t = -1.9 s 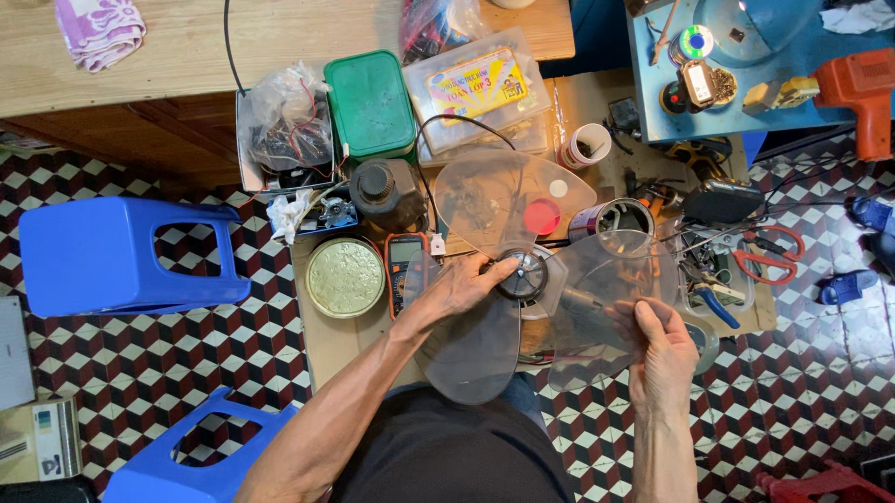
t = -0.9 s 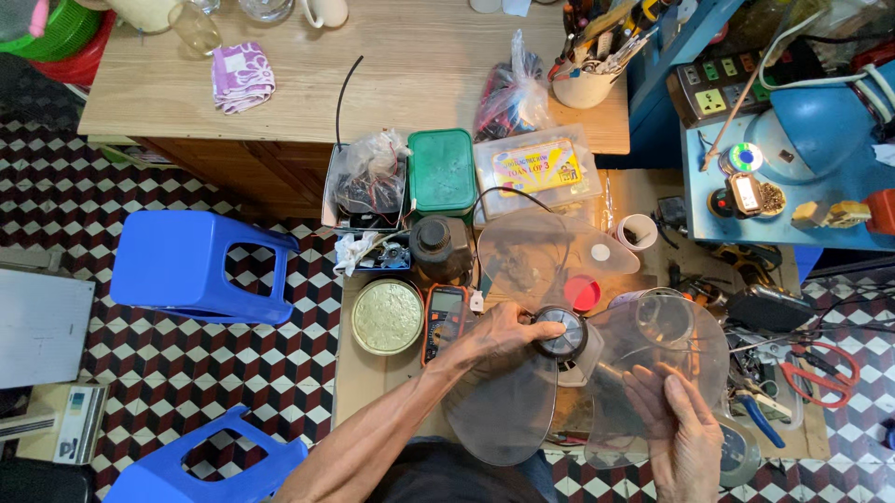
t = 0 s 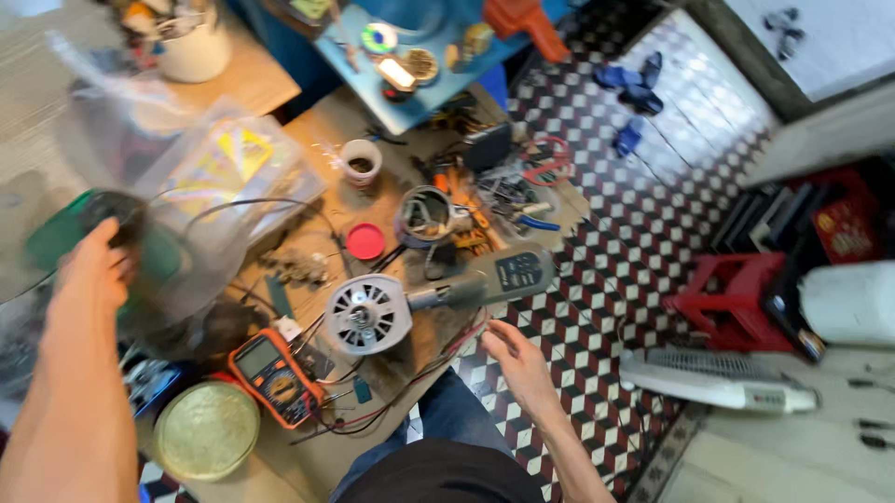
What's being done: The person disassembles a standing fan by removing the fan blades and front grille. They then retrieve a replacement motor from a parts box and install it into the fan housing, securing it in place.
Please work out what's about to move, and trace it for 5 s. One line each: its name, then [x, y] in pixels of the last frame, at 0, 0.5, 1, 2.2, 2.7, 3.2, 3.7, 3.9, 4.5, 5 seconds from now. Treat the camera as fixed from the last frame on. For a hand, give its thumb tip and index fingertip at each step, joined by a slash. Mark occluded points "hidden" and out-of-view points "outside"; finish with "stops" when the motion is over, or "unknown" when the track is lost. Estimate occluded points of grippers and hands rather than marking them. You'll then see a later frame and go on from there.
translucent three-blade fan propeller: [112, 221] [128, 185] stops
left hand: [116, 201]/[120, 213] [176, 300]/[164, 282] outside outside outside outside outside outside outside outside
right hand: [490, 338]/[490, 323] [493, 353]/[481, 344] outside outside unknown

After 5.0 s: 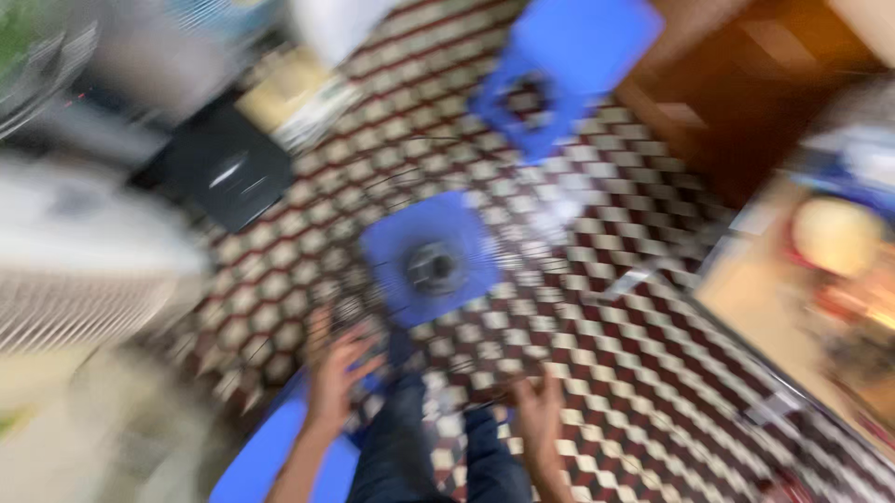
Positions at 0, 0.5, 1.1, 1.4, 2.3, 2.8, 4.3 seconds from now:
wire fan grille with grey open hub: [436, 265] outside outside outside outside outside outside
left hand: [351, 346]/[347, 328] [703, 314]/[707, 260] outside outside outside outside outside
right hand: [522, 376]/[531, 361] outside outside outside outside outside outside

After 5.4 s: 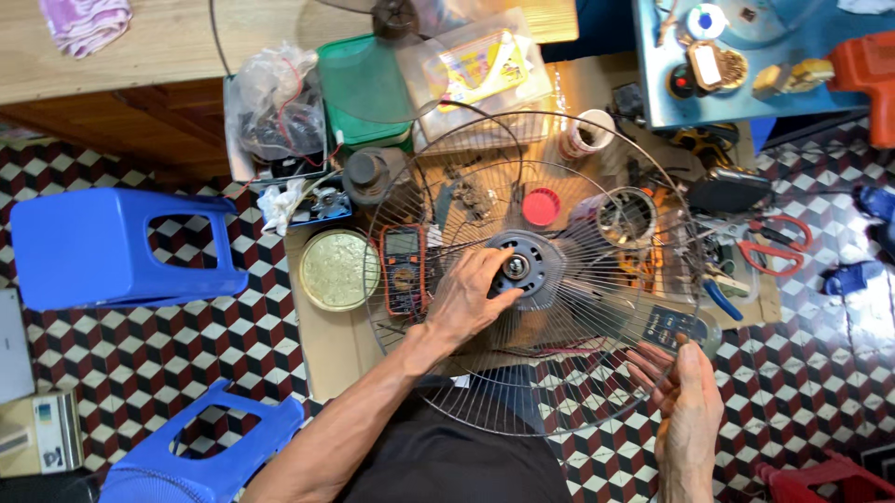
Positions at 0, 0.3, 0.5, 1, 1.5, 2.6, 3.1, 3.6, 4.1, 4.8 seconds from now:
wire fan grille with grey open hub: [517, 267] [521, 274] [524, 278] [523, 268] [512, 257] [500, 254] stops
left hand: [517, 293]/[509, 251] [524, 291]/[517, 260] [525, 290]/[519, 260] [519, 286]/[510, 255] [514, 265]/[497, 243] [358, 340]/[363, 323] [424, 336]/[421, 328] [457, 338]/[456, 329] [372, 308]/[368, 292] [374, 169]/[350, 142]
right hand: [691, 351]/[676, 338] [725, 396]/[705, 382] [748, 370]/[737, 358] [753, 288]/[751, 276] [703, 245]/[696, 234] [654, 173]/[652, 148] [692, 256]/[700, 231] [729, 323]/[748, 305] [566, 310]/[576, 278] [641, 345]/[662, 323]

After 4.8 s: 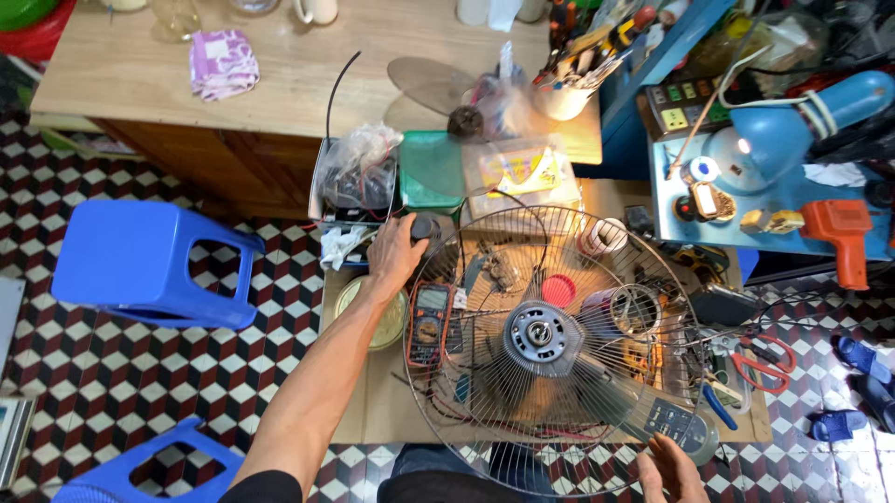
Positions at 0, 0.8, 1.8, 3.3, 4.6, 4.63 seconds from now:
round gold tin lid: [375, 312] [375, 312] [372, 314] [338, 379] [387, 309] [387, 309]
left hand: [426, 242]/[411, 216] [426, 247]/[412, 223] [344, 300]/[326, 285] [302, 382]/[305, 380] [345, 324]/[333, 313] [345, 323]/[333, 312]
right hand: [645, 451]/[665, 433] [633, 447]/[648, 423] [526, 352]/[546, 319] [528, 341]/[544, 319] [536, 355]/[551, 325] [536, 355]/[552, 325]

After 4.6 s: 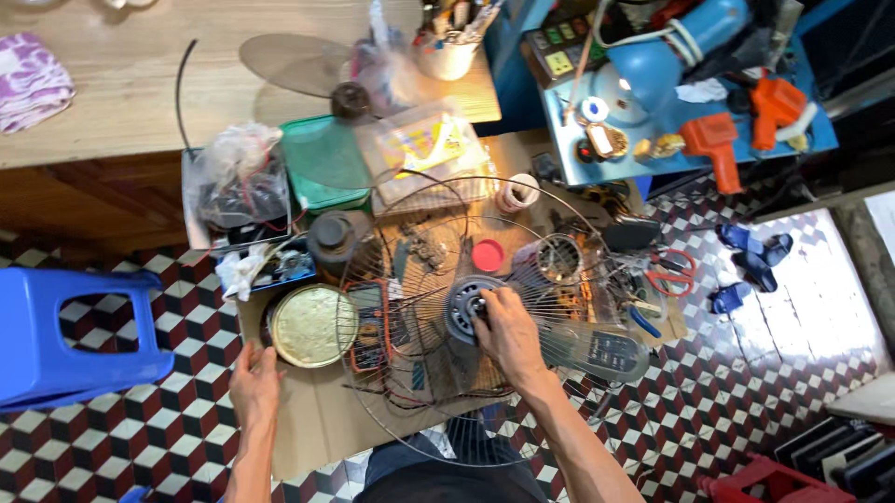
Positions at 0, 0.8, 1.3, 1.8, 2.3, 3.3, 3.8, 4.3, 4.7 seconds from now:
wire fan grille with grey open hub: [475, 307] [477, 300] [473, 299] [465, 296] [461, 293] [470, 293] [476, 295] [462, 298] [444, 306]
open purple metal can: [551, 257] [551, 257] [540, 261] [596, 223] [554, 222] stops
left hand: [270, 343]/[253, 334] [464, 305]/[441, 286] [466, 301]/[449, 298] [456, 301]/[445, 301] [453, 298]/[439, 299] [465, 289]/[446, 294] [462, 298]/[445, 296] [447, 301]/[428, 301] [430, 292]/[411, 285]
right hand: [474, 321]/[482, 289] [619, 291]/[616, 281] [547, 256]/[544, 245] [606, 232]/[595, 238] [565, 228]/[557, 234] [588, 238]/[577, 224] [627, 246]/[616, 231] [657, 244]/[644, 231] [757, 155]/[752, 148]

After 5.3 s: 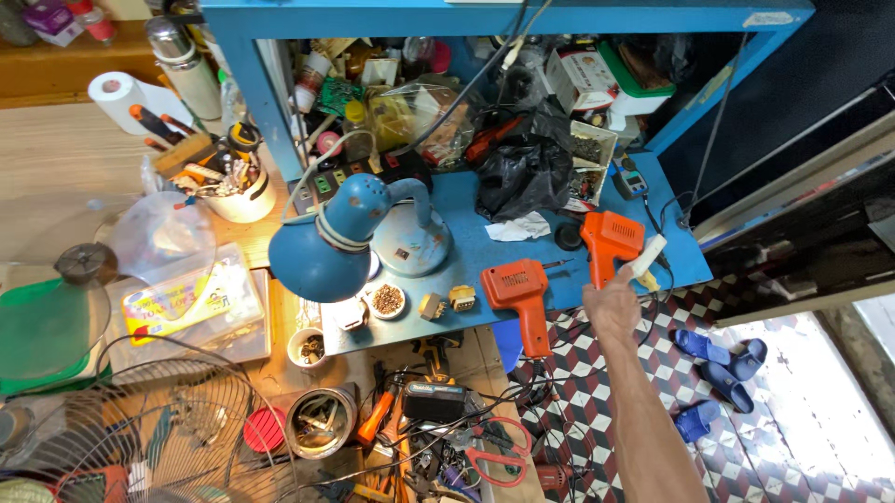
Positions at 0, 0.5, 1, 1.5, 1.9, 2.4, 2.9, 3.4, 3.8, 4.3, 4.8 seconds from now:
right hand: [588, 287]/[631, 269] [583, 293]/[613, 275] [350, 391]/[364, 355] outside outside outside outside outside outside outside/[23, 465] outside

